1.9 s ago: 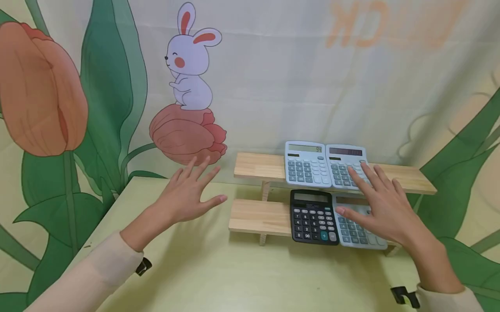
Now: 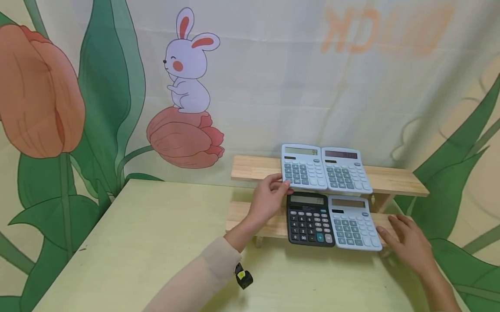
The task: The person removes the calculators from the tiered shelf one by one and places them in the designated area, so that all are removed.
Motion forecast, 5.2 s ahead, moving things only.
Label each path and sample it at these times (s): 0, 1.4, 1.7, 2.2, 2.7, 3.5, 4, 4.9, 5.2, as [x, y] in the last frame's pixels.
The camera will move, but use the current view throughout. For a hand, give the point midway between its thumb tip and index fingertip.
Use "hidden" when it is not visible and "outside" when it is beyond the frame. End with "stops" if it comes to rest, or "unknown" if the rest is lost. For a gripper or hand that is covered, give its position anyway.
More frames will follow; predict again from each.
light blue calculator: [304, 166] [243, 168] [208, 172] [172, 185] [166, 196] [164, 200] stops
left hand: [284, 176] [226, 180] [195, 183] [164, 195] [154, 203] [153, 206] stops

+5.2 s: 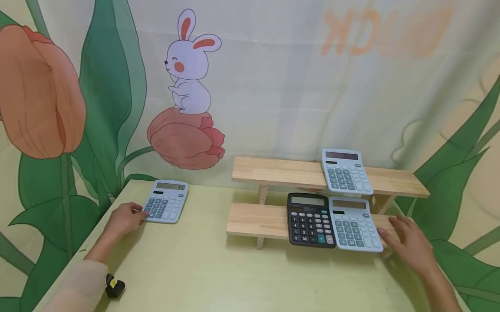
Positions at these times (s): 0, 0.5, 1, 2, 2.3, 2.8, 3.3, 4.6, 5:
light blue calculator: [346, 171] [346, 171] [346, 171] [346, 171] [346, 171] [346, 171] [347, 171] [341, 177] [337, 184]
left hand: [151, 207] [185, 180] [227, 168] [291, 178] [305, 182] [324, 188] [326, 185] [321, 184] [323, 189]

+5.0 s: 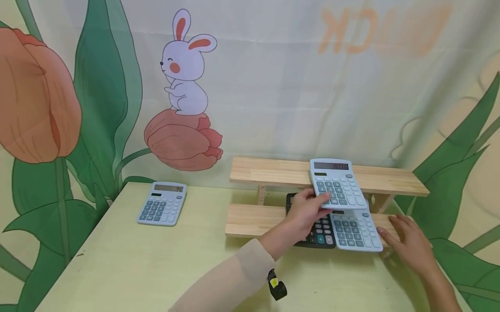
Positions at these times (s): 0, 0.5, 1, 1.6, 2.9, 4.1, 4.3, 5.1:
light blue calculator: [337, 184] [336, 190] [287, 197] [221, 182] [208, 198] [210, 201] stops
left hand: [322, 189] [323, 195] [276, 202] [216, 189] [204, 201] [205, 202] [203, 203] [196, 204]

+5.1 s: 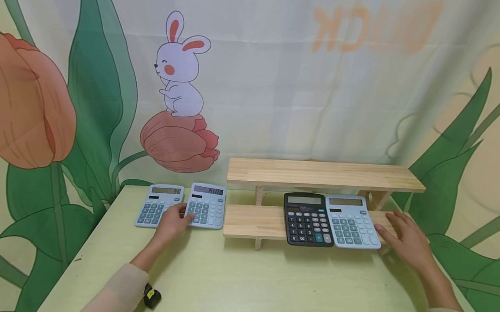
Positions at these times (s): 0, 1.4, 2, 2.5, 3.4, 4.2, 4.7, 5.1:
black calculator: [308, 219] [308, 219] [308, 219] [308, 219] [308, 219] [306, 222] [305, 225] [306, 234]
left hand: [194, 205] [191, 208] [223, 205] [269, 228] [295, 238] [292, 235] [292, 231] [293, 231]

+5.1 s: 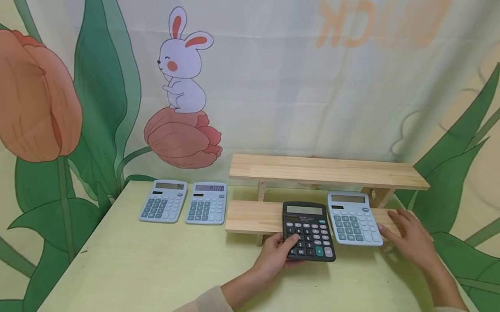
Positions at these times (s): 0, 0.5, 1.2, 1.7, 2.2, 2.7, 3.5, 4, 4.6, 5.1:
black calculator: [308, 231] [308, 232] [283, 223] [245, 219] [207, 212] [163, 211] [148, 227] [148, 232] stops
left hand: [294, 227] [295, 228] [272, 218] [236, 214] [202, 211] [160, 211] [143, 224] [142, 229] [141, 229] [147, 216]

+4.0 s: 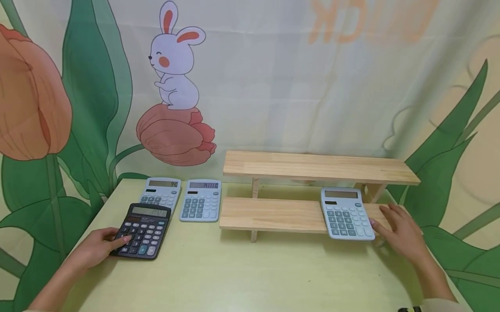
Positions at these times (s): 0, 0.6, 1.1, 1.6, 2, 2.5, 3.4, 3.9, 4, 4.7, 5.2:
light blue calculator: [347, 213] [347, 213] [347, 213] [347, 213] [347, 213] [347, 213] [347, 213] [347, 214] [346, 215] [338, 219] [331, 222]
left hand: [136, 227] [134, 227] [140, 215] [203, 208] [248, 214] [283, 217] [322, 235] [328, 230] [328, 229] [324, 232] [311, 229]

